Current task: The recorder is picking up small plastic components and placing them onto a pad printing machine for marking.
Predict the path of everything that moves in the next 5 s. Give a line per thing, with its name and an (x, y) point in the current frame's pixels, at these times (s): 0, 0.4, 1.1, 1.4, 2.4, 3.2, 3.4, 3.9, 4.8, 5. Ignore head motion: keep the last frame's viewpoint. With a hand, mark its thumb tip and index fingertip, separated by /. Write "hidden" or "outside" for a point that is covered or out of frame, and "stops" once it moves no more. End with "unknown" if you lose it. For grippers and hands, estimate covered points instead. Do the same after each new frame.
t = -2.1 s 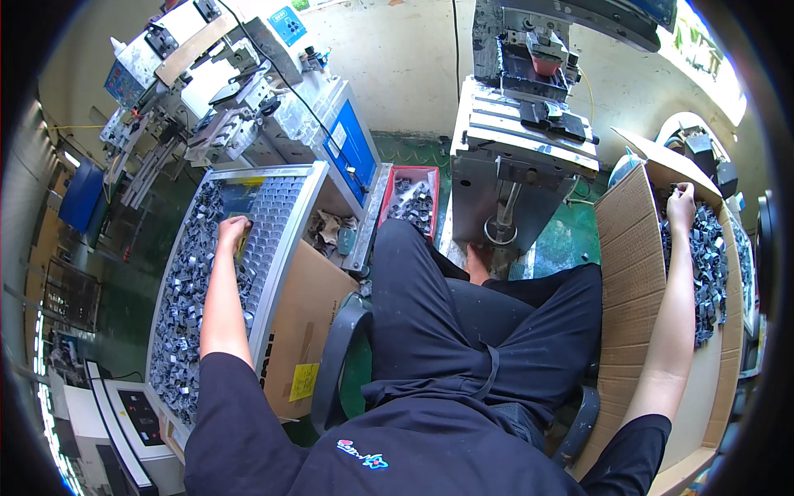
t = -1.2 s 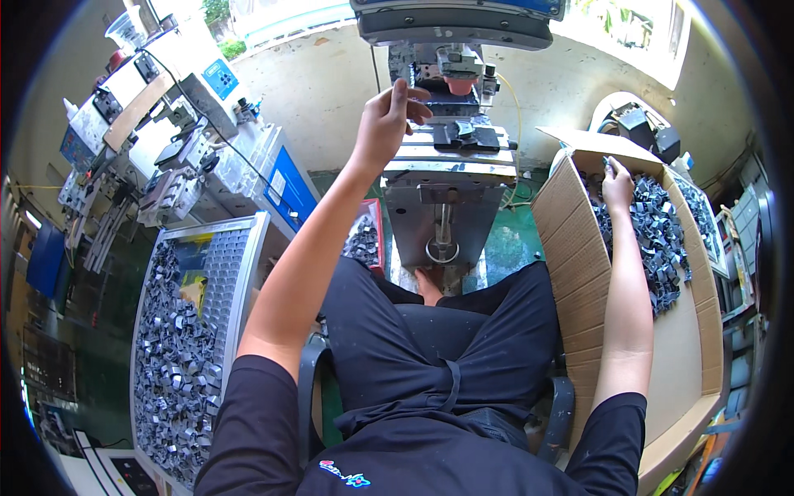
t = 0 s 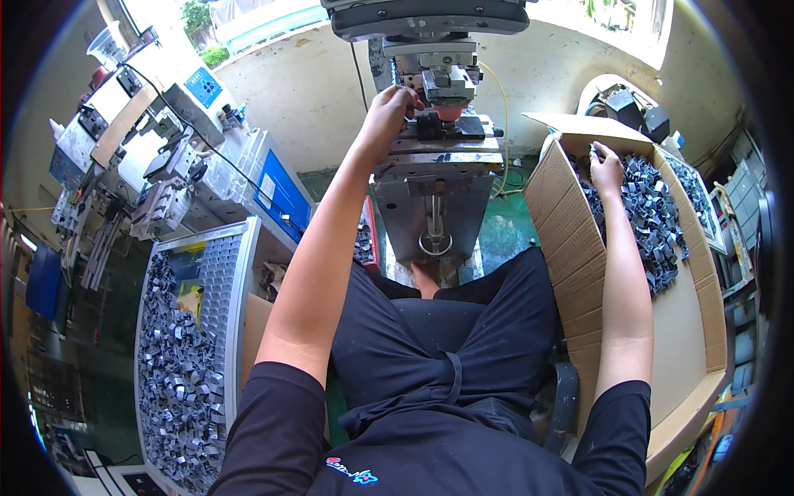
small gray plastic clip: (449, 125) (449, 125) (448, 115) (434, 97) (431, 92) (427, 89) (428, 88) (400, 82) (180, 295) (199, 291)
small gray plastic clip: (594, 149) (594, 146) (590, 134) (526, 106) (442, 99) (447, 119) stops
left hand: (409, 91)/(418, 97) (433, 112)/(438, 108) (453, 123)/(440, 112) (435, 95)/(432, 99) (432, 89)/(425, 97) (425, 86)/(422, 95) (427, 87)/(423, 96) (405, 84)/(407, 88) (178, 291)/(174, 295) (200, 288)/(193, 291)
right hand: (594, 151)/(595, 142) (594, 148)/(596, 140) (587, 135)/(589, 129) (536, 116)/(533, 102) (441, 102)/(450, 108) (453, 109)/(457, 97) (462, 110)/(467, 102) (590, 147)/(595, 137) (589, 165)/(590, 153) (596, 174)/(597, 161)

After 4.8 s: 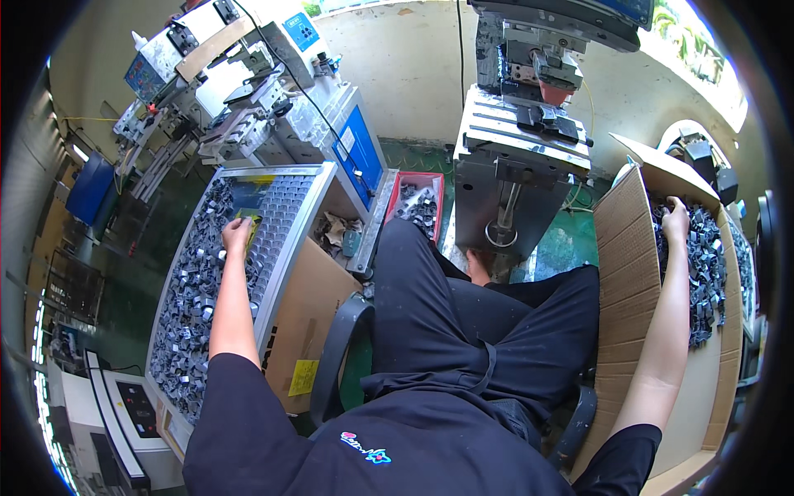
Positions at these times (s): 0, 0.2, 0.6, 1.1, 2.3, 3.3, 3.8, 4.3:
small gray plastic clip: (248, 219) (268, 221) (262, 220) (268, 220) hidden hidden hidden hidden
small gray plastic clip: hidden hidden (670, 207) (673, 211) (685, 192) (661, 174) (661, 172) (648, 164)
left hand: (248, 215)/(242, 218) (270, 219)/(262, 220) (264, 218)/(260, 221) (268, 218)/(266, 218) (270, 215)/(267, 213) (540, 121)/(540, 113) (548, 129)/(540, 110) (546, 124)/(531, 107)
right hand: (666, 208)/(670, 196) (670, 219)/(674, 206) (666, 213)/(669, 202) (674, 216)/(673, 206) (683, 189)/(685, 185) (661, 176)/(666, 171) (661, 175)/(664, 169) (651, 166)/(651, 159)

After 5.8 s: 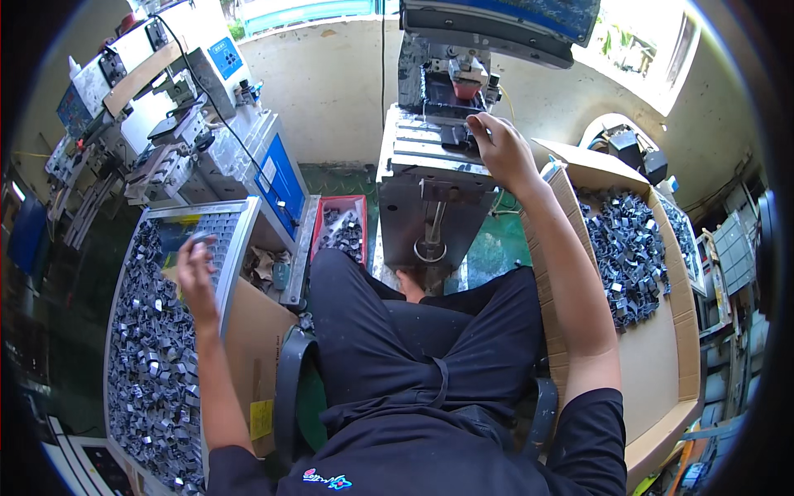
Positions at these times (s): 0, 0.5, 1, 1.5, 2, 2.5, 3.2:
small gray plastic clip: (198, 239) (150, 267) (167, 253) (172, 256) (178, 266) (186, 270) (188, 269)
small gray plastic clip: (470, 122) (476, 124) (491, 122) (473, 134) stops
left hand: (197, 246)/(202, 235) (150, 272)/(150, 261) (167, 257)/(161, 247) (174, 261)/(167, 252) (180, 265)/(173, 265) (188, 272)/(179, 270) (189, 269)/(182, 267)
right hand: (471, 119)/(479, 129) (475, 121)/(481, 130) (493, 123)/(492, 119) (528, 126)/(525, 123) (611, 186)/(610, 186) (613, 189)/(611, 192) (612, 188)/(608, 192)

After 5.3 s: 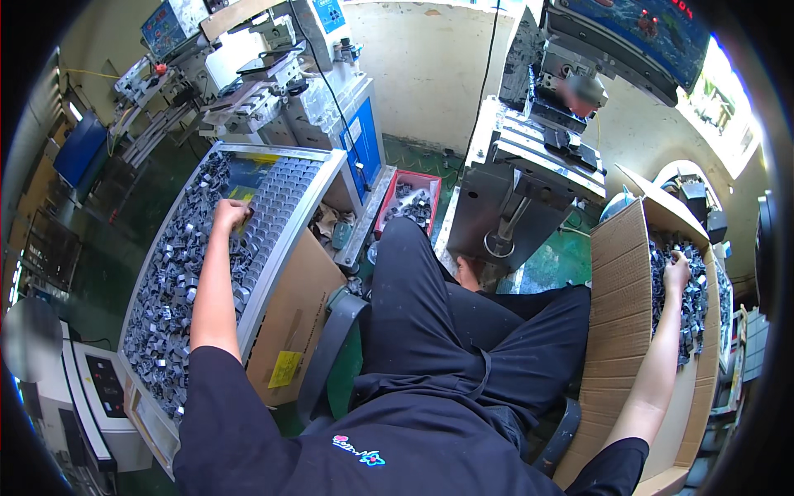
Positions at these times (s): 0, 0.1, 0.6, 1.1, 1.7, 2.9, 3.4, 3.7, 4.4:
small gray plastic clip: (573, 140) (573, 140) (573, 140) (573, 140) (573, 140) (566, 121) (564, 119) (563, 120) (557, 107)
small gray plastic clip: hidden hidden (666, 254) (674, 250) (669, 247) (593, 139) (574, 134) (578, 128) (573, 142)
left hand: (248, 209)/(244, 205) (241, 200)/(238, 198) (384, 177)/(399, 199) (448, 270)/(449, 267) (473, 244)/(481, 229) (568, 121)/(549, 115) (568, 116)/(547, 115) (568, 117)/(547, 113) (561, 107)/(541, 105)
right hand: (672, 258)/(673, 249) (673, 259)/(673, 255) (665, 262)/(662, 256) (664, 260)/(664, 254) (671, 247)/(674, 241) (598, 154)/(599, 138) (577, 143)/(580, 133) (568, 147)/(579, 138) (657, 188)/(658, 189)

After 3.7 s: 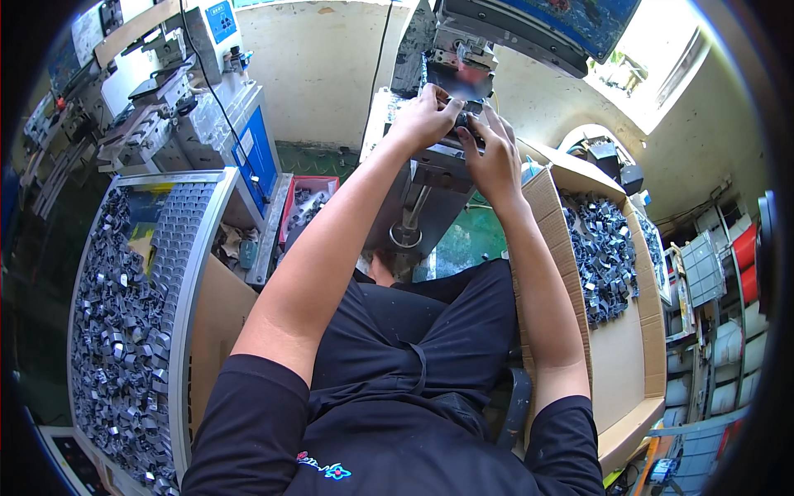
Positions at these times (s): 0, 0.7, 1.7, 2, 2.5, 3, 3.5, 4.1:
small gray plastic clip: (458, 103) (450, 91) (138, 244) (147, 246) (151, 248) (150, 250) hidden hidden
left hand: (463, 99)/(440, 98) (455, 90)/(433, 91) (138, 242)/(132, 239) (148, 245)/(143, 242) (153, 247)/(147, 246) (151, 247)/(147, 244) (137, 249)/(138, 246) (269, 156)/(280, 197)
right hand: (465, 129)/(476, 118) (563, 154)/(565, 155) (567, 209)/(572, 204) (569, 212)/(573, 206) (567, 211)/(573, 205) (567, 212)/(573, 206) (573, 201)/(578, 199) (576, 198)/(578, 197)

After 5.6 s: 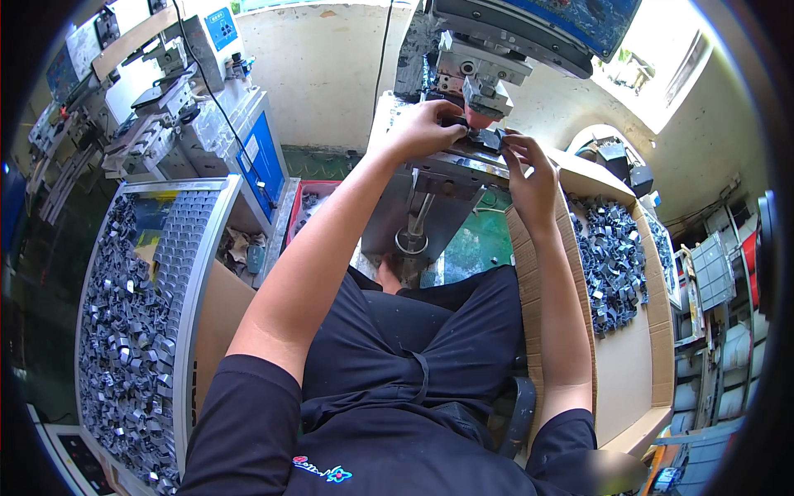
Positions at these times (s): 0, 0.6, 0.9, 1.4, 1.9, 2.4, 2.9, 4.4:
small gray plastic clip: (478, 134) (478, 134) (476, 125) (458, 106) (442, 101) (413, 112) (138, 250) (154, 264)
small gray plastic clip: (501, 134) (506, 149) (510, 149) (507, 144) (479, 125) stops
left hand: (466, 129)/(461, 114) (464, 128)/(464, 115) (472, 138)/(464, 118) (466, 117)/(449, 102) (446, 112)/(450, 92) (419, 128)/(408, 100) (143, 250)/(136, 243) (154, 266)/(146, 262)
right hand: (508, 149)/(510, 135) (516, 155)/(512, 142) (517, 156)/(513, 145) (515, 151)/(510, 140) (483, 133)/(477, 120) (496, 108)/(478, 114) (610, 191)/(601, 191) (601, 199)/(594, 200)

